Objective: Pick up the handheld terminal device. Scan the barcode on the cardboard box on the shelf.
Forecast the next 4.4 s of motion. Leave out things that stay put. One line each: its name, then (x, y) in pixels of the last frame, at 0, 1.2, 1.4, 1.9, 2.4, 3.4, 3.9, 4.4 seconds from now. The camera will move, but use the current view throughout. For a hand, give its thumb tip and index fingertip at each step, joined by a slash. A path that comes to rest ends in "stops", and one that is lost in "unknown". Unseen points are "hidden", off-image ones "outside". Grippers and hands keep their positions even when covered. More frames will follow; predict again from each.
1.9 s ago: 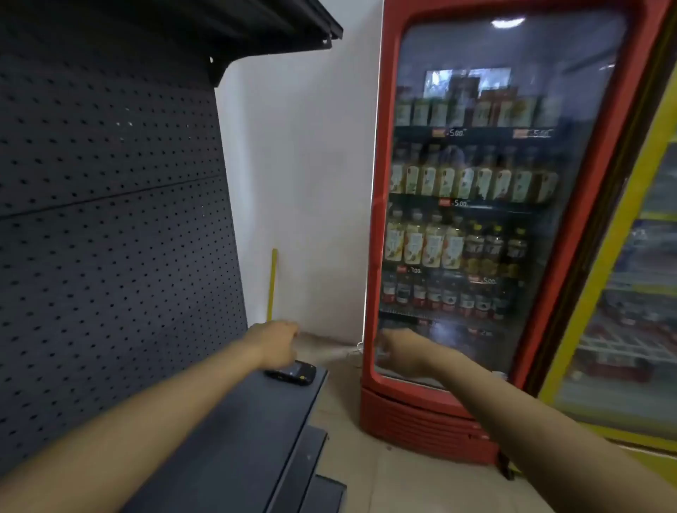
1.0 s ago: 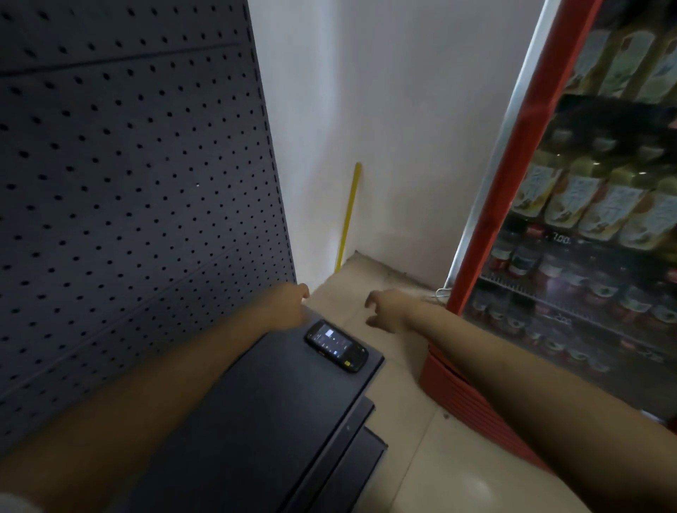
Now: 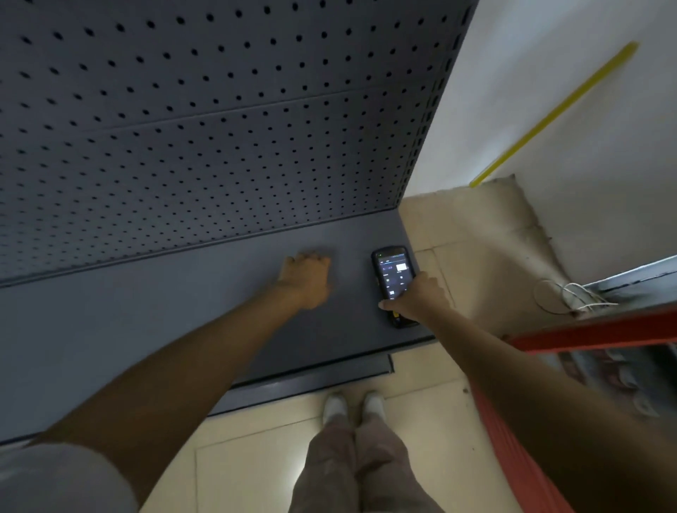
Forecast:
black handheld barcode terminal: (397, 283) (112, 335) outside outside outside hidden hidden hidden
left hand: (329, 282)/(322, 261) (39, 431)/outside outside unknown
right hand: (378, 303)/(419, 283) (91, 416)/(108, 335) outside unknown

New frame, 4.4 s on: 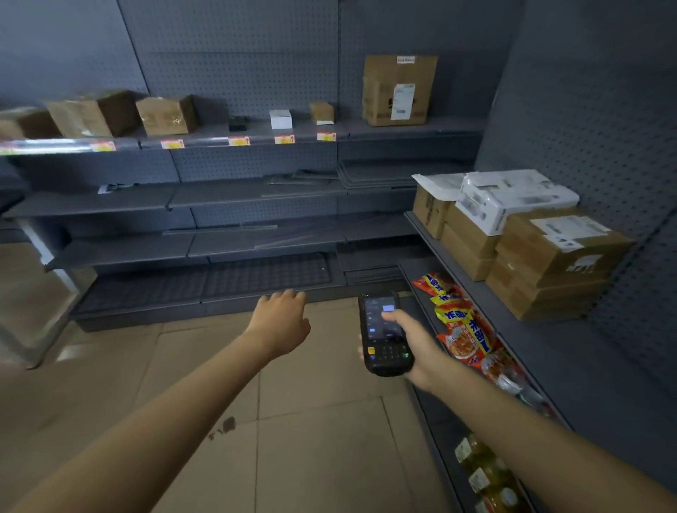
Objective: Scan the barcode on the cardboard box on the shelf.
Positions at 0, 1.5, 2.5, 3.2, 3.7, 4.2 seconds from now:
black handheld barcode terminal: (385, 334) (461, 217) (566, 244) (552, 253) (535, 259) (527, 261)
brown cardboard box with three labels: (562, 245) (562, 245) (564, 244) (554, 252) (541, 253) (541, 250)
left hand: (307, 316)/(304, 297) (421, 185)/(428, 184) (533, 224)/(549, 216) (526, 233)/(539, 221) (499, 232)/(504, 239) (495, 232)/(506, 247)
right hand: (378, 316)/(370, 325) (462, 207)/(459, 215) (570, 233)/(580, 243) (553, 235)/(564, 258) (537, 251)/(541, 256) (510, 251)/(533, 262)

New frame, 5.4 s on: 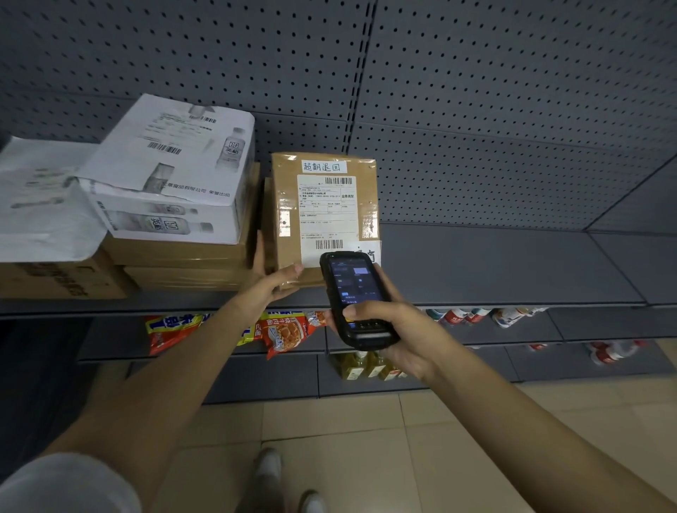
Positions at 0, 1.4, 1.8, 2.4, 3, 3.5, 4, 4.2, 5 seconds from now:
black handheld barcode terminal: (359, 298) (381, 244) (454, 234) (511, 237) (463, 221) (360, 215) (349, 222) (355, 232) (377, 296)
brown cardboard box with three labels: (326, 216) (368, 179) (437, 184) (444, 219) (441, 227) stops
brown cardboard box marked 汶上: (299, 232) (299, 232) (299, 232) (299, 232) (299, 232) (319, 180) (297, 177) (299, 192) (330, 271)
left hand: (308, 272)/(269, 234) (338, 228)/(303, 194) (414, 205)/(382, 189) (451, 227)/(430, 237) (415, 231)/(392, 226) (300, 223)/(290, 199) (299, 240)/(275, 205) (304, 250)/(282, 213) (322, 312)/(283, 274)
right hand: (343, 323)/(341, 268) (358, 272)/(378, 208) (429, 249)/(456, 203) (496, 247)/(502, 217) (450, 233)/(456, 203) (346, 223)/(353, 200) (328, 219)/(348, 212) (338, 242)/(351, 215) (361, 316)/(380, 267)

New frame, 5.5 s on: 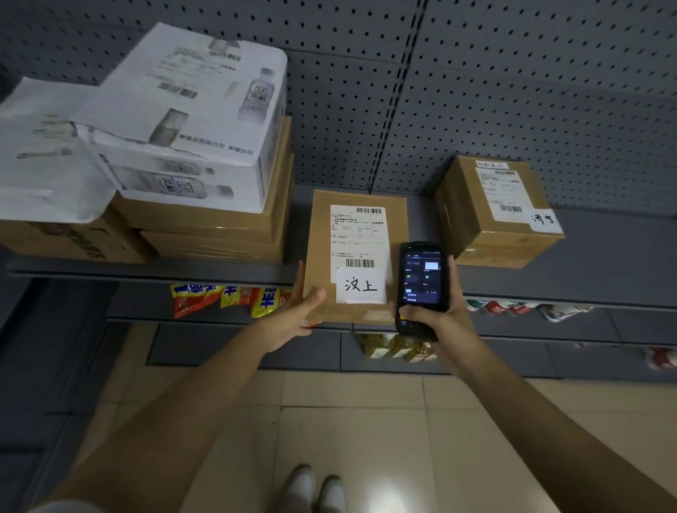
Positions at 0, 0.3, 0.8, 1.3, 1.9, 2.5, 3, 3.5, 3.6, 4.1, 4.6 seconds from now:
black handheld barcode terminal: (422, 290) (421, 290) (474, 231) (535, 213) (546, 236) (531, 241) (539, 249) (514, 244) (517, 242) (665, 188) outside
brown cardboard box marked 汶上: (358, 255) (360, 249) (371, 143) (418, 94) (401, 113) (389, 124) (384, 122) (387, 130) (396, 134) (492, 154) (529, 166)
left hand: (331, 289)/(316, 272) (335, 285)/(307, 253) (352, 211)/(289, 149) (402, 183)/(317, 95) (385, 202)/(303, 115) (373, 205)/(297, 124) (366, 192)/(294, 124) (370, 195)/(304, 128) (382, 201)/(317, 131) (494, 195)/(445, 144) (587, 170)/(540, 166)
right hand: (400, 317)/(439, 252) (399, 315)/(437, 252) (468, 255)/(427, 205) (517, 244)/(468, 183) (537, 273)/(472, 189) (529, 275)/(454, 212) (536, 277)/(470, 220) (507, 273)/(455, 216) (510, 271)/(459, 212) (619, 195)/(663, 143) (665, 160)/(667, 133)

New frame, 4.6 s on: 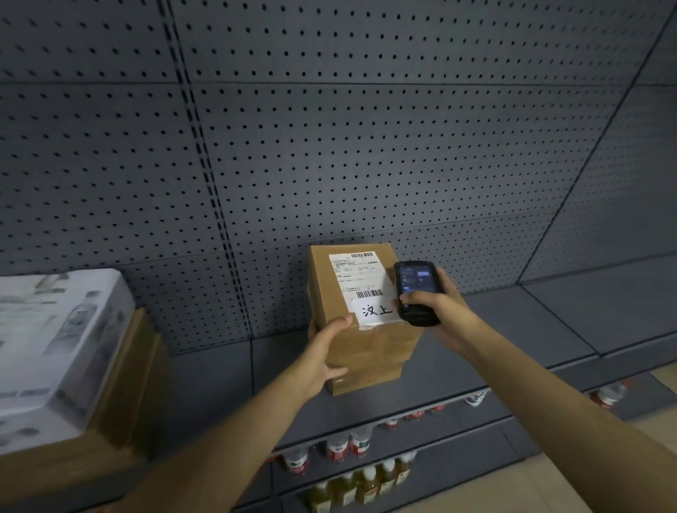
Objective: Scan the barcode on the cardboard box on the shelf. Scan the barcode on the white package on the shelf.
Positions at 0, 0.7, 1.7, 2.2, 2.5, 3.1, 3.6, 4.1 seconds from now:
black handheld barcode terminal: (418, 292) (410, 284) (275, 291) (82, 333) (58, 345) (41, 357) (72, 343) outside
brown cardboard box marked 汶上: (360, 295) (358, 296) (375, 293) stops
white carton with bottle print: (53, 351) (53, 351) (53, 351) (83, 350) (85, 350) (73, 350) (83, 327) (60, 275)
left hand: (354, 319)/(342, 310) (358, 303)/(360, 303) (219, 305)/(195, 289) outside outside outside outside outside
right hand: (399, 301)/(408, 271) (393, 299)/(402, 263) (252, 308)/(276, 262) (44, 355)/(68, 330) (22, 368)/(50, 338) outside/(55, 343) (40, 379)/(68, 308) outside

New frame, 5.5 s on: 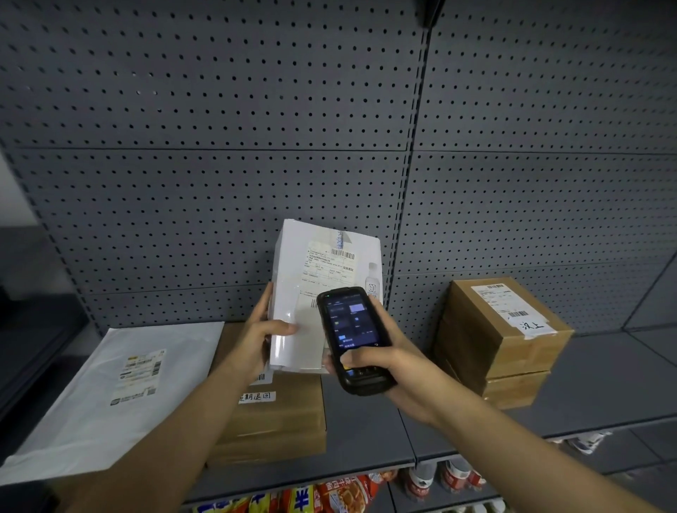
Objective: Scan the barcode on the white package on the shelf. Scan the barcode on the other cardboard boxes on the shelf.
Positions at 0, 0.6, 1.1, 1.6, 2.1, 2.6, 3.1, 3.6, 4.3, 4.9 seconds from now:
black handheld barcode terminal: (357, 338) (438, 362) (468, 382) (470, 393) (442, 372) (346, 372) (320, 381) (340, 387) (344, 386) (351, 395)
white carton with bottle print: (326, 294) (393, 348) (416, 371) stops
flat brown cardboard box with two labels: (270, 397) (270, 397) (270, 397) (270, 397) (270, 397) (272, 371) (255, 374) (270, 371) (275, 370) (277, 371)
left hand: (298, 333)/(288, 284) (378, 360)/(375, 328) (409, 374)/(400, 355) (409, 383)/(402, 365) (387, 377)/(375, 355) (248, 369)/(236, 345) (231, 375)/(209, 358) (255, 369)/(234, 346) (251, 372)/(224, 356) (254, 382)/(234, 354)
right hand: (342, 370)/(341, 301) (420, 384)/(450, 327) (455, 402)/(472, 354) (463, 412)/(471, 367) (432, 390)/(441, 344) (330, 387)/(339, 351) (300, 393)/(317, 358) (319, 398)/(344, 362) (317, 395)/(352, 363) (332, 406)/(351, 370)

